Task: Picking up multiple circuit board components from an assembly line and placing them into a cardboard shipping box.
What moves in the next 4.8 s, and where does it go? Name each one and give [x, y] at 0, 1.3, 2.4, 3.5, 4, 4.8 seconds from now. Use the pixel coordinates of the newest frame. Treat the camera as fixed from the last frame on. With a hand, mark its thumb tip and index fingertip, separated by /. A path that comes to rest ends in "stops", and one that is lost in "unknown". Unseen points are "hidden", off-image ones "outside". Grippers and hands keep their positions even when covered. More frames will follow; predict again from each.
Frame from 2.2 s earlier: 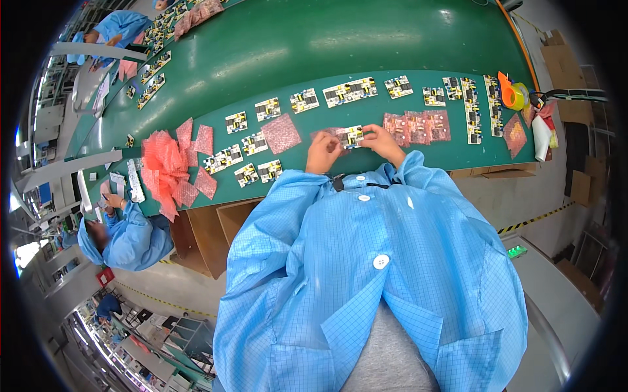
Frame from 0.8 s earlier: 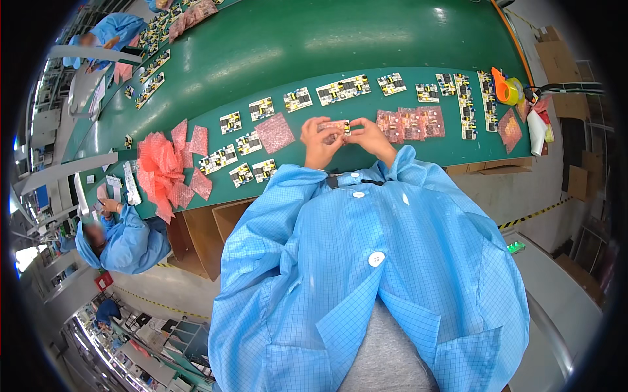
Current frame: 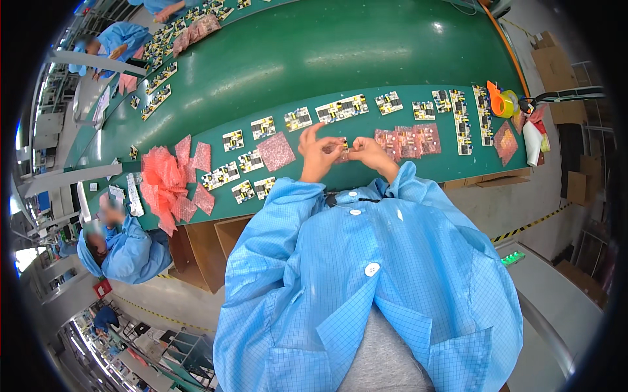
small circuit board: [339, 150] [323, 138] [321, 160] [366, 146] hidden hidden
pink bubble wrap bag: [334, 150] [317, 137] [317, 160] [365, 145] [370, 143] hidden
bunch of pink-bagged circuit boards: [407, 142] [407, 142] [407, 142] [407, 144] [400, 144] [393, 150]
left hand: [339, 150]/[339, 144] [319, 143]/[326, 134] [325, 157]/[332, 145] [361, 143]/[363, 138] [376, 157]/[356, 136] [388, 156]/[359, 144]
right hand: [346, 155]/[355, 151] [343, 147]/[358, 144] [341, 162]/[334, 142] [417, 142]/[428, 135] [419, 146]/[427, 138] [397, 153]/[406, 142]

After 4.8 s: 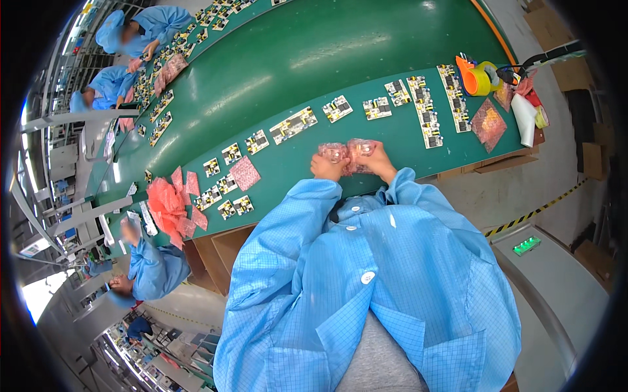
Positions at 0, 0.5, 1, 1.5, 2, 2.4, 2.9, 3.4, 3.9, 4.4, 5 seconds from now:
bunch of pink-bagged circuit boards: [348, 156] [350, 158] [326, 186] [304, 181] [302, 179] [321, 185] stops
small circuit board: [338, 109] [338, 109] [338, 109] [338, 109] [338, 109] [334, 109] [350, 138] [362, 142] [374, 142] [365, 143] [361, 147]
pink bubble wrap bag: [244, 173] [244, 173] [244, 173] [244, 173] [244, 173] [246, 174] [316, 137] [328, 138] [337, 135] [334, 139] [333, 144]
left hand: [347, 161]/[317, 154] [342, 164]/[329, 156] [332, 196]/[323, 171] [308, 180]/[308, 172] [295, 177]/[270, 179] [263, 180]/[254, 177] [317, 153]/[314, 146] [329, 152]/[326, 140] [337, 150]/[335, 140] [346, 148]/[345, 146] [340, 151]/[343, 148]
right hand: [355, 157]/[367, 143] [359, 159]/[372, 147] [342, 189]/[345, 164] [307, 176]/[310, 165] [328, 165]/[339, 151] [333, 122]/[351, 100] [362, 150]/[348, 130] [365, 160]/[378, 143] [373, 154]/[387, 144] [370, 156]/[377, 138] [371, 158]/[375, 140]

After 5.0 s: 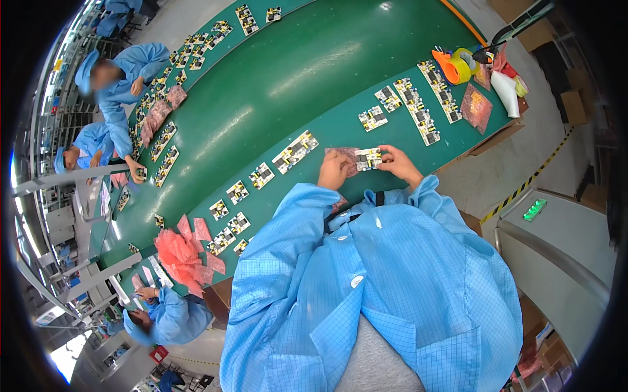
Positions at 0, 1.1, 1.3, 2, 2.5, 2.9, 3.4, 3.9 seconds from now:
small circuit board: [368, 159] [360, 161] [361, 155] [352, 156] [341, 165] [334, 162] [324, 168] [311, 199]
pink bubble wrap bag: [341, 161] [338, 161] [335, 159] [331, 159] [328, 167] [322, 165] [315, 172] [310, 199]
left hand: [348, 167]/[349, 163] [344, 164]/[344, 160] [344, 164]/[344, 160] [336, 165]/[334, 160] [332, 172]/[329, 167] [326, 176]/[324, 172] [328, 175]/[324, 172] [290, 185]/[308, 174]
right hand: [378, 167]/[377, 149] [371, 166]/[372, 151] [374, 160]/[375, 152] [364, 158]/[365, 152] [352, 166]/[354, 155] [345, 166]/[348, 153] [341, 166]/[344, 153] [333, 187]/[325, 168]

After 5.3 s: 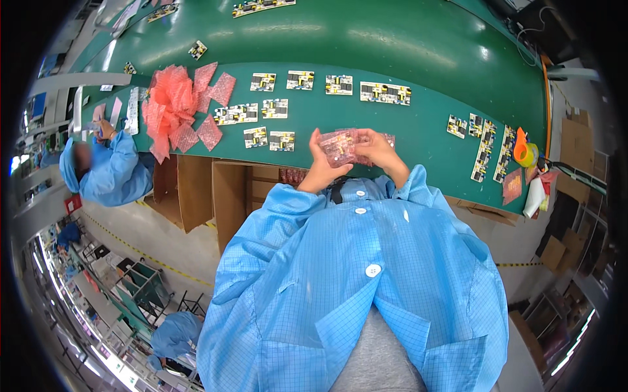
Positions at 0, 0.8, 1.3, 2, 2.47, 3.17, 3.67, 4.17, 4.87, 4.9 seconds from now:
bunch of pink-bagged circuit boards: [371, 147] [364, 146] [342, 164] [340, 212] [359, 238] [349, 281] [285, 281] [284, 263] [294, 252] [292, 252]
left hand: [350, 164]/[322, 130] [354, 144]/[345, 141] [330, 170]/[327, 144] [333, 232]/[333, 192] [353, 255]/[353, 219] [344, 298]/[341, 275] [280, 284]/[270, 270] [282, 262]/[278, 255] [290, 254]/[283, 247] [289, 254]/[281, 247]
right hand: [353, 150]/[353, 136] [374, 150]/[385, 143] [359, 178]/[360, 151] [355, 232]/[359, 190] [368, 256]/[373, 214] [360, 293]/[356, 262] [290, 284]/[293, 267] [287, 261]/[292, 262] [300, 254]/[306, 251] [299, 254]/[305, 251]

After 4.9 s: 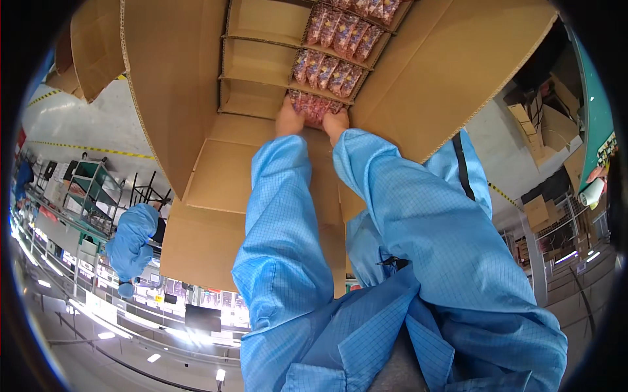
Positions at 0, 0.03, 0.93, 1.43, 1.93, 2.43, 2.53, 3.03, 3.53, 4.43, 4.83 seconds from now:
left hand: [304, 112]/[289, 97] [301, 111]/[287, 97] [332, 128]/[313, 108] [339, 125]/[319, 110] [341, 127]/[322, 110] [337, 127]/[321, 109] [337, 127]/[321, 109] [336, 94]/[328, 73] [343, 97]/[323, 75] [352, 93]/[328, 73] [361, 60]/[348, 47]
right hand: [326, 113]/[335, 109] [325, 114]/[334, 109] [421, 133]/[448, 123] [419, 118]/[444, 113] [422, 115]/[444, 112] [415, 115]/[443, 114] [416, 116]/[444, 115] [412, 115]/[442, 113] [411, 117]/[440, 116] [413, 118]/[442, 116] [416, 118]/[444, 114]

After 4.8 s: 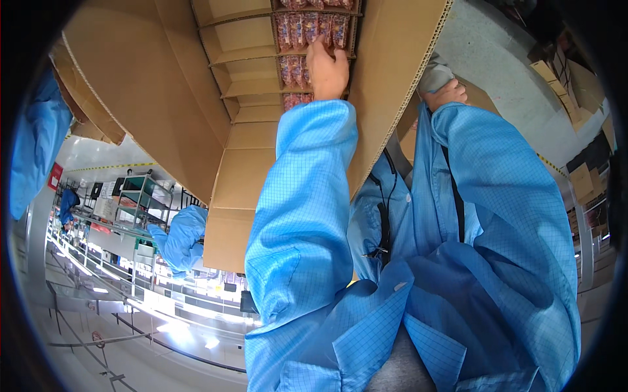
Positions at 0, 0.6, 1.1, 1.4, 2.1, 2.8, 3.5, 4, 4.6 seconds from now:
left hand: [338, 49]/[323, 39] [353, 42]/[328, 29] [347, 10]/outside [357, 2]/outside outside [340, 20]/[354, 39] unknown
right hand: [423, 92]/[453, 83] [430, 92]/[460, 84] [433, 91]/[462, 85] [435, 87]/[464, 83] [441, 80]/[468, 75] [479, 76]/[488, 76] [522, 70]/[515, 67] [519, 70]/[513, 71] [565, 50]/[558, 47]

